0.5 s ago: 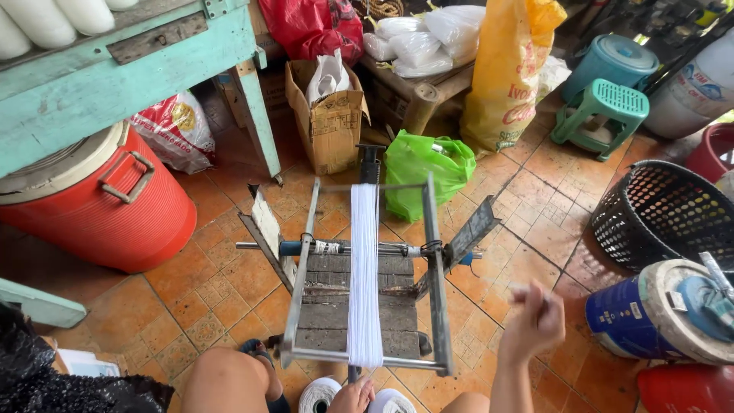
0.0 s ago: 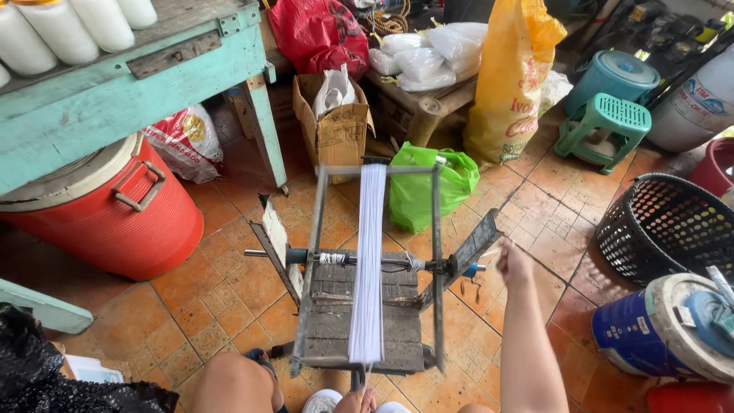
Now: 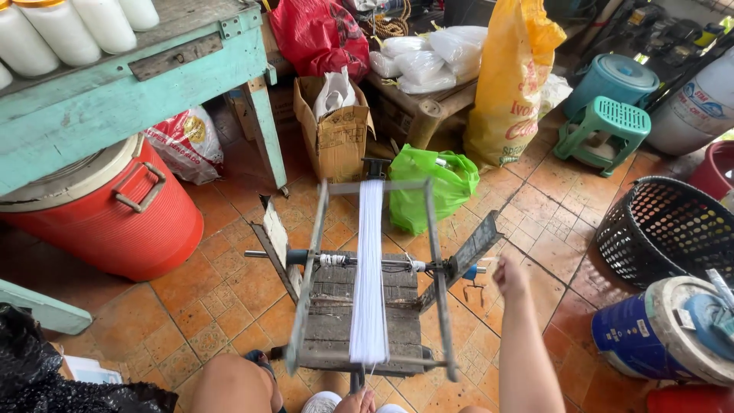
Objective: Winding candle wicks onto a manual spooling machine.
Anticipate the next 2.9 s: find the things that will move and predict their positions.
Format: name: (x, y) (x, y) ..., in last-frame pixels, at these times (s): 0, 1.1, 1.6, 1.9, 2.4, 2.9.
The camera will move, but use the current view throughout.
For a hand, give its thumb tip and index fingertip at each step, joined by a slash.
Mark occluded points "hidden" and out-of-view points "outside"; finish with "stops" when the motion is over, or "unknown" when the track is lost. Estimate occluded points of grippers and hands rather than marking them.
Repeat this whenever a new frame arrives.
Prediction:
metal winding reel frame: (370, 271) (371, 266) (369, 264) (372, 264) (375, 240) (372, 266)
white wick thread: (369, 285) (367, 280) (365, 279) (367, 279) (370, 259) (369, 282)
thin crank pull cord: (487, 260) (494, 304) (485, 252) (491, 302) (501, 300) (515, 296)
right hand: (505, 251)/(501, 256) (534, 322)/(526, 325) (501, 234)/(497, 240) (519, 320)/(515, 323) (513, 206)/(510, 215) (555, 304)/(544, 310)

